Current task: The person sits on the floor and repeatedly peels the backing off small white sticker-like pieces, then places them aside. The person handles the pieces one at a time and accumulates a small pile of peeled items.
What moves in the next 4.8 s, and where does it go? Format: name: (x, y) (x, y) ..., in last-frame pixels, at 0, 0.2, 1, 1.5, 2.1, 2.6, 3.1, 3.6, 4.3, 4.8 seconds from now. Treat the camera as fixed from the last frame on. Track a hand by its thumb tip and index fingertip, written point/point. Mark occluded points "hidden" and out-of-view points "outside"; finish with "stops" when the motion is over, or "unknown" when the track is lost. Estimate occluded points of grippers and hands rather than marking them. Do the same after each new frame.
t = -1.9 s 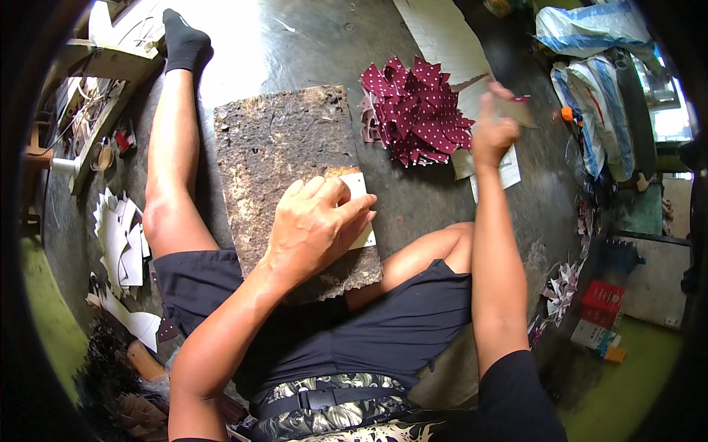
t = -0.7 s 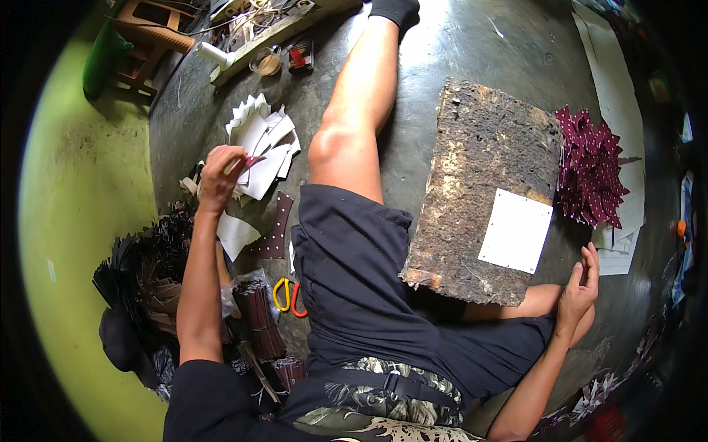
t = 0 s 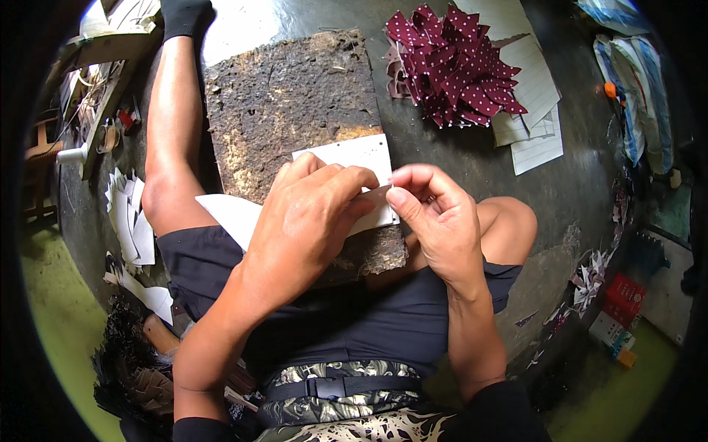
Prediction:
maroon polka-dot fabric piece with white backing: (246, 219) (249, 221) (254, 213) (257, 213) (258, 213) (379, 219) (374, 236) (381, 231) (397, 226) (401, 219)
left hand: (368, 205)/(369, 187) (368, 198)/(374, 182) (365, 206)/(380, 183) (367, 207)/(381, 185) (371, 211)/(372, 194) (366, 213)/(372, 197) (367, 216)/(373, 200) stops
right hand: (384, 198)/(385, 177) (385, 187)/(385, 180) (390, 167)/(384, 176) (393, 164)/(384, 176) (392, 160)/(381, 180) (391, 153)/(383, 172) (389, 144)/(386, 163) (385, 141)/(388, 153) (391, 180)/(437, 143) (398, 174)/(427, 144)

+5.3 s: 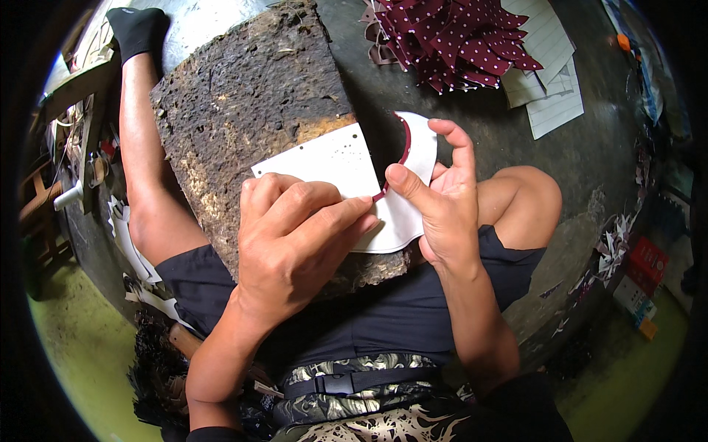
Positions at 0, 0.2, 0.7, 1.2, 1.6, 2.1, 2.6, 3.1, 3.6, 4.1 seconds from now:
maroon polka-dot fabric piece with white backing: (400, 214) (399, 212) (400, 205) (392, 207) (390, 219) (395, 215) (396, 213) (457, 195) (382, 256) (383, 233)
left hand: (360, 224)/(362, 203) (362, 224)/(362, 202) (363, 221)/(364, 202) (363, 221)/(365, 201) (361, 219)/(363, 199) (361, 217)/(365, 199) (356, 223)/(368, 200) (437, 272)/(424, 222) (370, 247)/(356, 223) (356, 205)/(357, 185)
right hand: (387, 166)/(429, 118) (389, 165)/(427, 123) (387, 164)/(421, 135) (420, 149)/(431, 137) (376, 185)/(377, 183) (385, 181)/(380, 181) (384, 179)/(384, 180) (494, 174)/(482, 178) (424, 215)/(440, 174) (381, 178)/(379, 176)

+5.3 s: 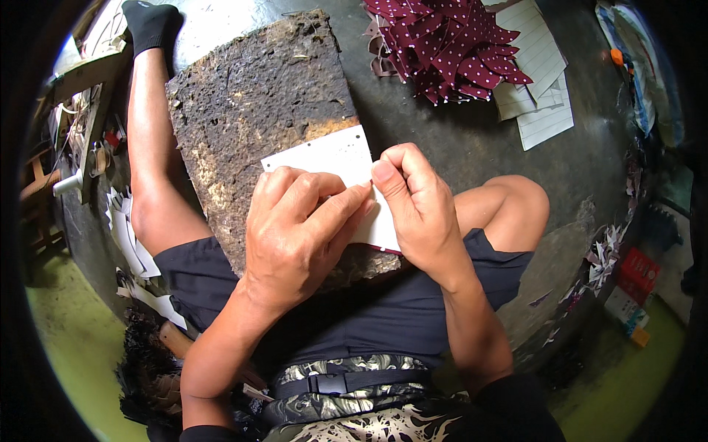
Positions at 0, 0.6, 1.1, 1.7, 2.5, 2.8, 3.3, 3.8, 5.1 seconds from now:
maroon polka-dot fabric piece with white backing: (381, 225) (386, 209) (387, 199) (386, 197) (409, 178) (569, 106) hidden hidden hidden
maroon polka-dot fabric piece with white backing: hidden hidden hidden hidden hidden hidden hidden (129, 227) (237, 231)
left hand: (356, 208)/(362, 188) (354, 213)/(360, 195) (357, 220)/(363, 199) (353, 225)/(364, 201) (357, 219)/(380, 192) (367, 213)/(384, 188) (373, 215)/(389, 186) (129, 223)/(122, 218) (363, 205)/(363, 184)
right hand: (374, 163)/(381, 170) (381, 153)/(382, 165) (384, 143)/(389, 155) (393, 137)/(400, 143) (436, 126)/(443, 133) (610, 94)/(603, 101) (436, 75)/(451, 59) (484, 154)/(486, 139) (377, 184)/(372, 172)

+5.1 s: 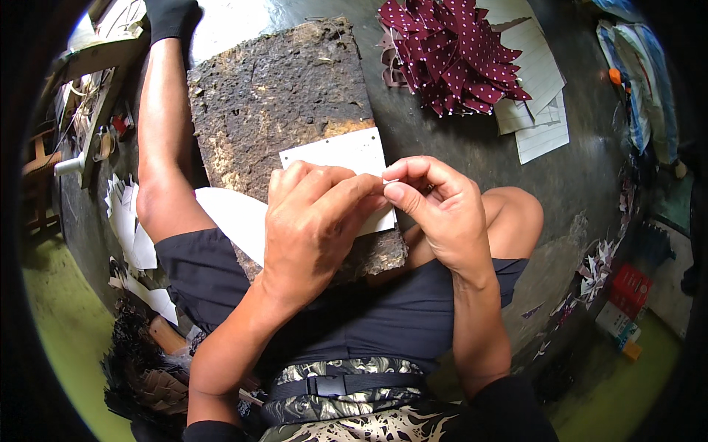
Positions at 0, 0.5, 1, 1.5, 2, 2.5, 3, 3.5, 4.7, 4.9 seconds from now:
maroon polka-dot fabric piece with white backing: (248, 221) (249, 222) (251, 225) (250, 219) (380, 216) (374, 233) (383, 229) (392, 225) (395, 212) (397, 207)
left hand: (371, 204)/(373, 184) (370, 212)/(376, 187) (371, 212)/(378, 185) (368, 212)/(373, 190) (364, 214)/(373, 192) (365, 216)/(372, 198) (369, 214)/(374, 197) (377, 211)/(378, 196) (368, 218)/(374, 196) (368, 218)/(374, 196)
right hand: (386, 184)/(382, 173) (386, 172)/(381, 177) (387, 164)/(382, 176) (388, 157)/(379, 174) (392, 147)/(385, 164) (390, 141)/(387, 156) (396, 129)/(396, 140) (392, 176)/(445, 136) (390, 170)/(420, 145) (391, 169)/(418, 149)

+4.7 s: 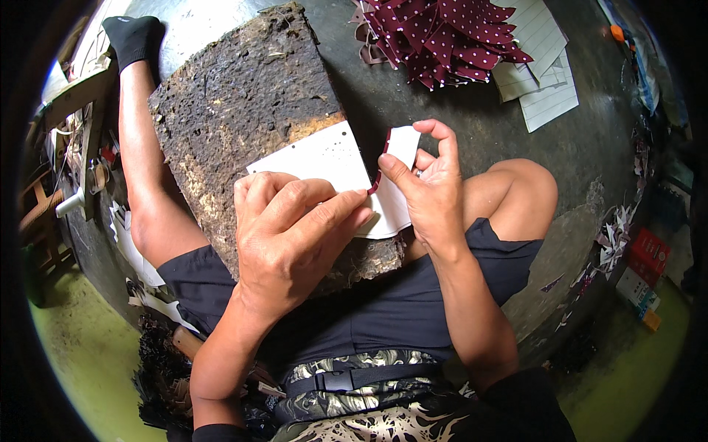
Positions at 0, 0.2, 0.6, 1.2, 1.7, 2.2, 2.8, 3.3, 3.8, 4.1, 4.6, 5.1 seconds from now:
maroon polka-dot fabric piece with white backing: (388, 206) (391, 199) (393, 196) (385, 210) (388, 207) (389, 206) (437, 199) (354, 314) (380, 236) (383, 226) stops
left hand: (357, 218)/(358, 196) (357, 218)/(358, 196) (361, 214)/(361, 196) (356, 213)/(359, 193) (358, 209)/(353, 196) (360, 205)/(352, 196) (427, 267)/(411, 220) (335, 281)/(318, 209) (356, 200)/(357, 176) (357, 203)/(358, 182) stops
right hand: (381, 157)/(412, 125) (383, 155)/(411, 129) (395, 155)/(404, 141) (374, 174)/(376, 179) (377, 172)/(378, 185) (378, 170)/(376, 176) (459, 171)/(456, 176) (437, 262)/(439, 191) (372, 182)/(371, 173) (374, 164)/(369, 169) (372, 153)/(370, 164) (370, 157)/(379, 167)

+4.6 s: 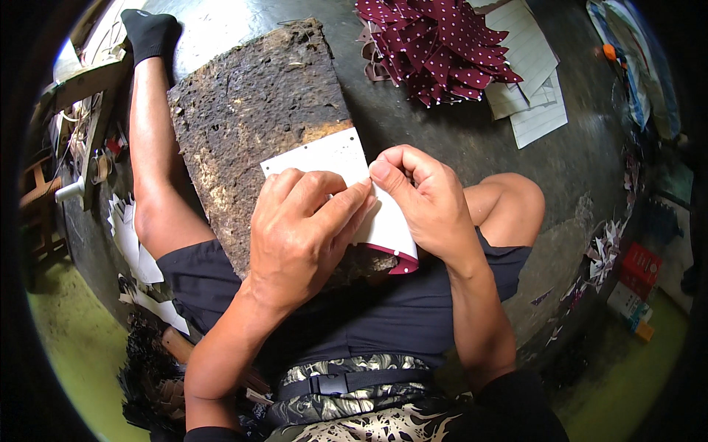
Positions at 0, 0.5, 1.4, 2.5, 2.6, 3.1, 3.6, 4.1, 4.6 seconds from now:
maroon polka-dot fabric piece with white backing: (387, 228) (385, 228) (388, 207) (385, 192) (387, 192) (394, 184) (584, 77) hidden hidden
left hand: (360, 206)/(363, 185) (358, 208)/(361, 188) (353, 214)/(360, 194) (352, 221)/(361, 200) (352, 222)/(360, 200) (348, 219)/(369, 198) (359, 213)/(378, 187) (356, 229)/(369, 208) (140, 238)/(130, 232)
right hand: (374, 159)/(371, 171) (372, 163)/(379, 173) (372, 154)/(383, 161) (390, 135)/(400, 141) (392, 133)/(402, 140) (404, 131)/(412, 135) (628, 79)/(618, 85) (386, 105)/(397, 95) (429, 176)/(426, 166)

